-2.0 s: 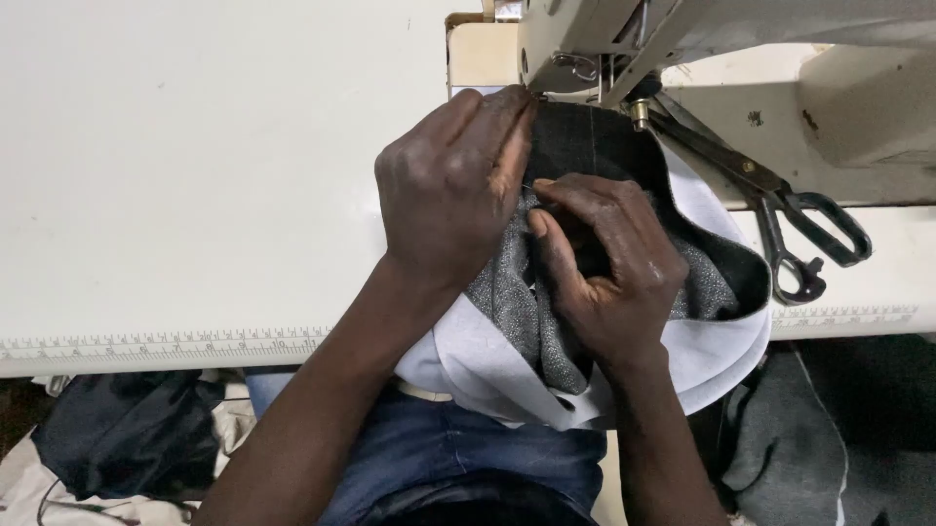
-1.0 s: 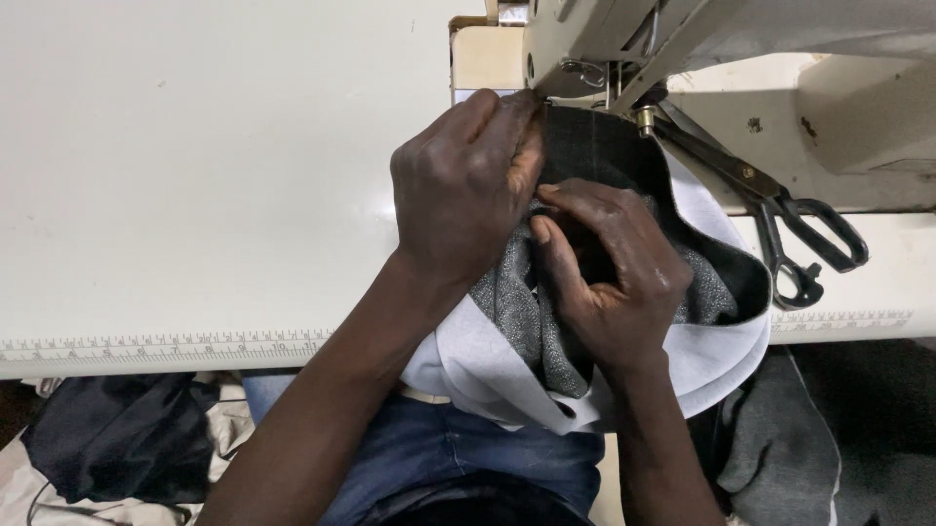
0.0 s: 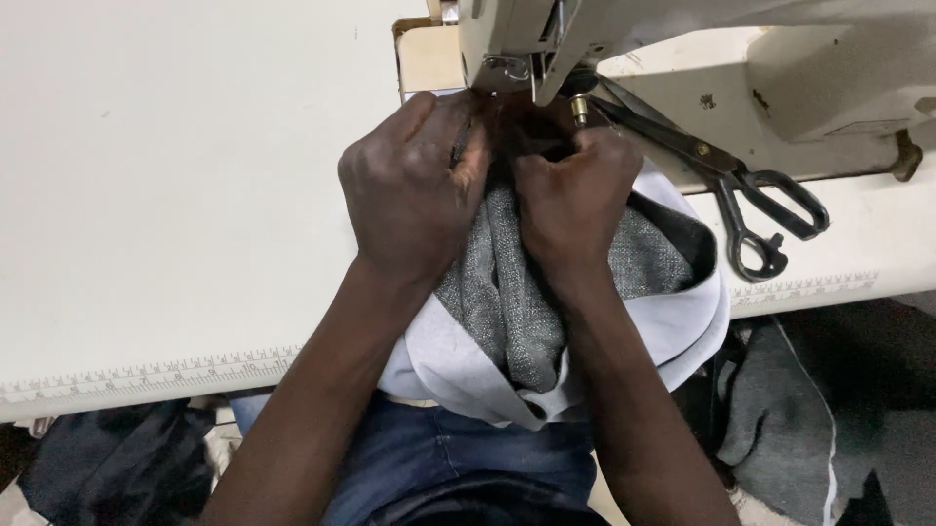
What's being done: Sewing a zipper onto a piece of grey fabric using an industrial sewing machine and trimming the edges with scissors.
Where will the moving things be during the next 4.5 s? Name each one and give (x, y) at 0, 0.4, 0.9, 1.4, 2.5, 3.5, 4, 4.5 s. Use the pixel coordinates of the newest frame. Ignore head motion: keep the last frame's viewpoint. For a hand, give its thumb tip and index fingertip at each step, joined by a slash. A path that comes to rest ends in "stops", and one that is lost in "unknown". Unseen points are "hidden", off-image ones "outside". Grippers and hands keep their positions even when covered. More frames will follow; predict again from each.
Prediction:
grey fabric garment with white lining: (529, 263) (563, 249) stops
black tailor's scissors: (709, 156) (709, 156) (709, 156) (709, 156) (709, 156) (829, 329) (657, 427) (625, 393)
thin sewing thread: hidden hidden hidden (531, 213) (472, 237) (505, 208) (501, 211) (523, 228)
left hand: (474, 123)/(472, 112) (473, 119)/(470, 114) (464, 118)/(464, 111) (402, 99)/(408, 82) (485, 396)/(482, 382) (598, 308)/(595, 298) (555, 280)/(559, 269) (599, 311)/(589, 321)
right hand: (533, 165)/(575, 185) (502, 116)/(508, 129) (532, 171)/(531, 169) (593, 282)/(600, 279) (798, 235)/(784, 215) (802, 467)/(780, 404) outside/(663, 509) (745, 507)/(642, 481)

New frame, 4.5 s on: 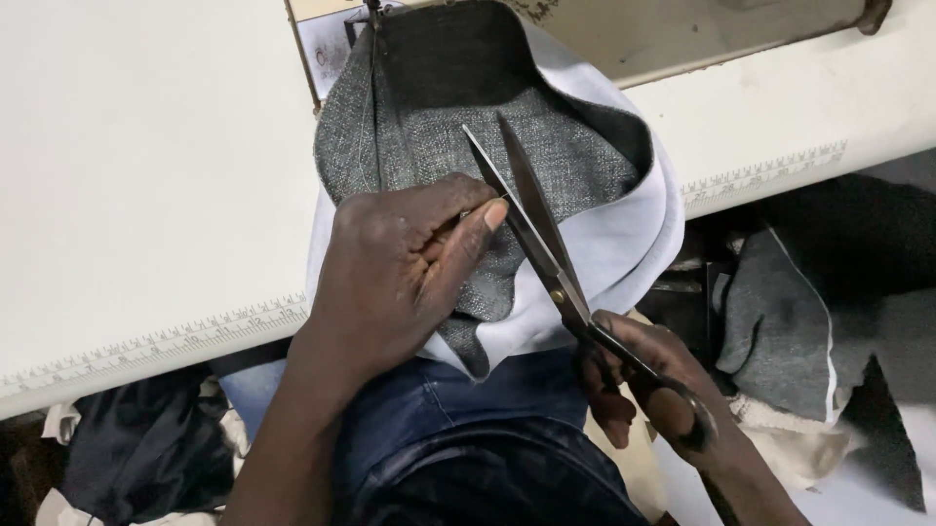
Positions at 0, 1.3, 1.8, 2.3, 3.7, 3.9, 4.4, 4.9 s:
black tailor's scissors: (565, 304) (736, 16) stops
thin sewing thread: (398, 131) (369, 191) (384, 173) (383, 138) hidden hidden hidden hidden
left hand: (495, 212)/(498, 228) (355, 246)/(388, 262) (305, 258)/(356, 262) (335, 79)/(342, 88) (334, 35)/(346, 23) (315, 27)/(311, 39) (334, 42)/(338, 51) (327, 30)/(329, 42)
right hand: (667, 392)/(594, 390) (377, 220)/(348, 184) (431, 312)/(422, 300) (405, 133)/(413, 129) (399, 85)/(389, 83) (398, 82)/(399, 80) (413, 85)/(411, 81) (406, 85)/(404, 80)

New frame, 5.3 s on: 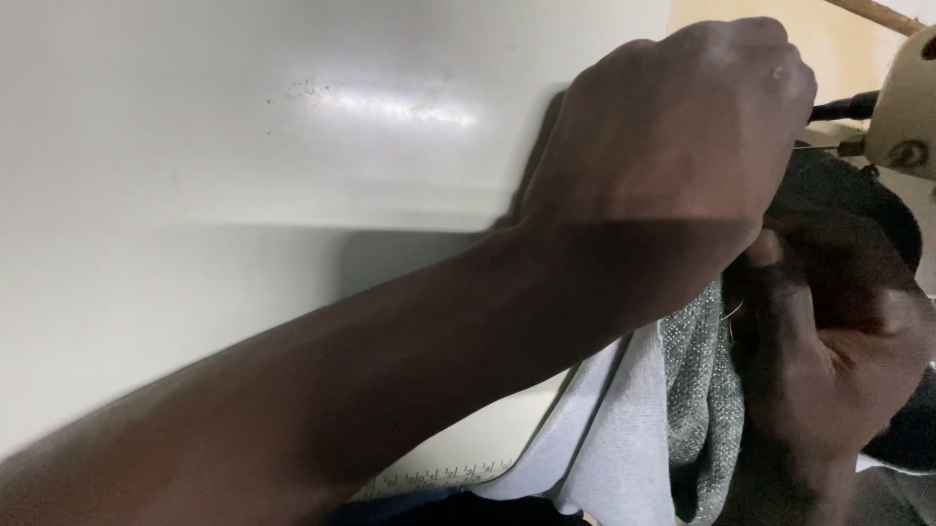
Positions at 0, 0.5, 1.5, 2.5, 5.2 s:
left hand: (759, 190)/(740, 165) (754, 180)/(738, 155) (806, 134)/(819, 126) (829, 151)/(862, 151) (758, 118)/(762, 120)
right hand: (758, 232)/(760, 227) (759, 232)/(757, 222) outside (866, 191)/(880, 170) (825, 188)/(825, 198)

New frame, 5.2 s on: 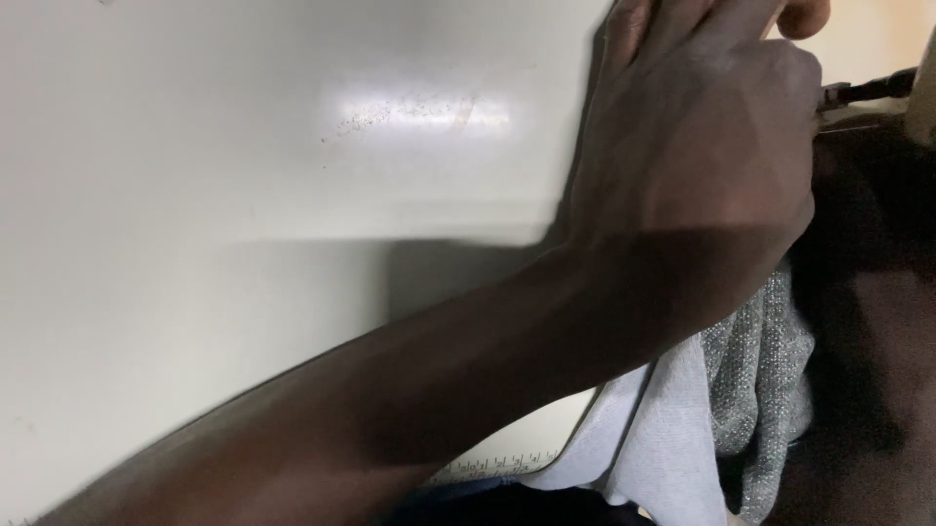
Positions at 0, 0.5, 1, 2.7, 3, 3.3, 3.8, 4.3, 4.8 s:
grey fabric garment with white lining: (746, 380) (746, 380) (746, 380) (746, 380) (746, 380) (807, 364) (811, 362) (810, 360) (790, 343)
left hand: (783, 143)/(789, 141) (789, 136)/(802, 140) (800, 124)/(807, 138) (830, 242)/(871, 171) outside outside outside (831, 491)/(761, 480) (804, 523)/(858, 504)

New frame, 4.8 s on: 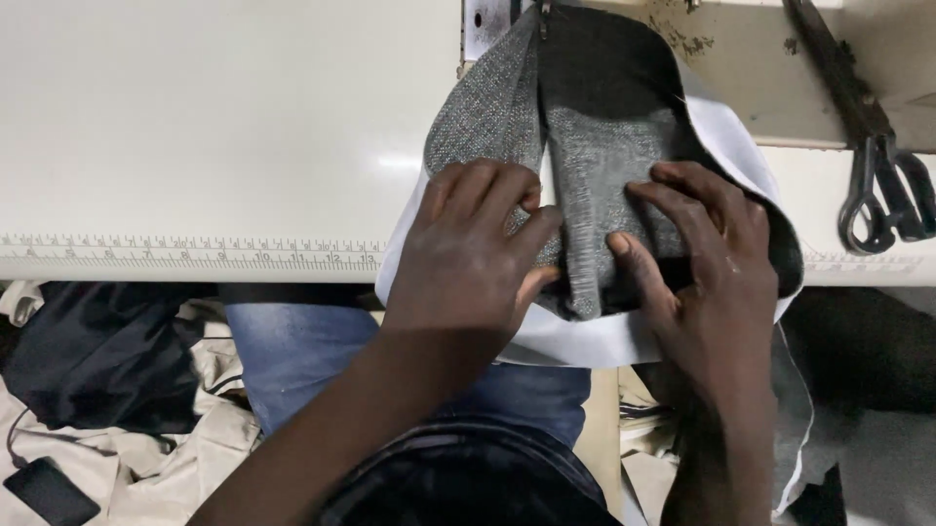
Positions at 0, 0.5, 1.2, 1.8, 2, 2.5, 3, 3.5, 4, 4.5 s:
grey fabric garment with white lining: (600, 190) (603, 185) (603, 183) (591, 183) (593, 183) (602, 190) (603, 193) (599, 207) stops
left hand: (558, 280)/(551, 220) (540, 253)/(526, 236) (501, 238)/(504, 202) (515, 258)/(524, 212) (514, 260)/(525, 209) (534, 187)/(542, 148) (528, 186)/(531, 142) (524, 95)/(531, 71) (521, 101)/(532, 74) (525, 104)/(534, 79)
right hand: (620, 235)/(635, 187) (588, 267)/(616, 233) (615, 248)/(618, 209) (553, 278)/(543, 214) (540, 276)/(534, 205) (549, 270)/(537, 221) (539, 147)/(524, 93) (535, 160)/(524, 107) stops

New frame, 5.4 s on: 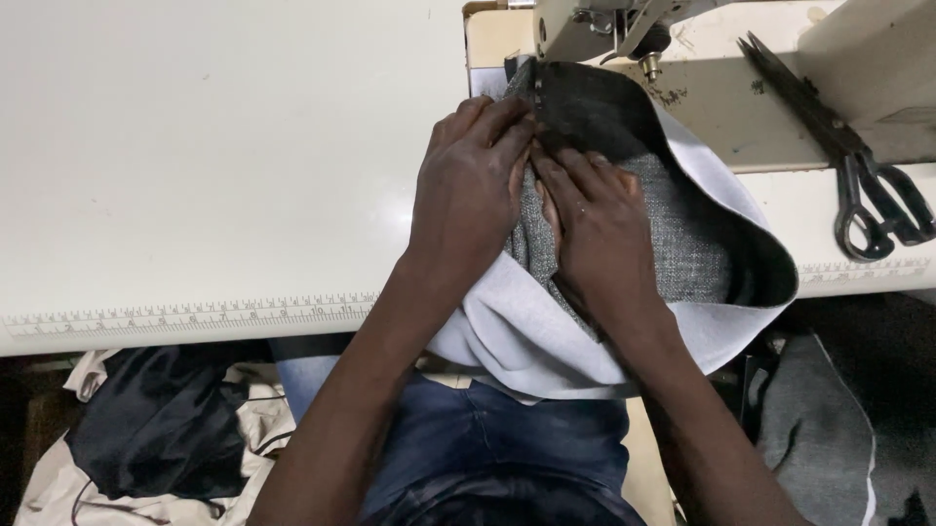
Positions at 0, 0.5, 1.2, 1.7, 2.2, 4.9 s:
left hand: (526, 143)/(535, 128) (525, 164)/(549, 133) (514, 159)/(541, 133) (512, 169)/(538, 144) (509, 180)/(539, 154) (522, 162)/(544, 139)
right hand: (540, 186)/(533, 155) (561, 191)/(568, 158) outside outside/(934, 154) outside/(933, 160) unknown

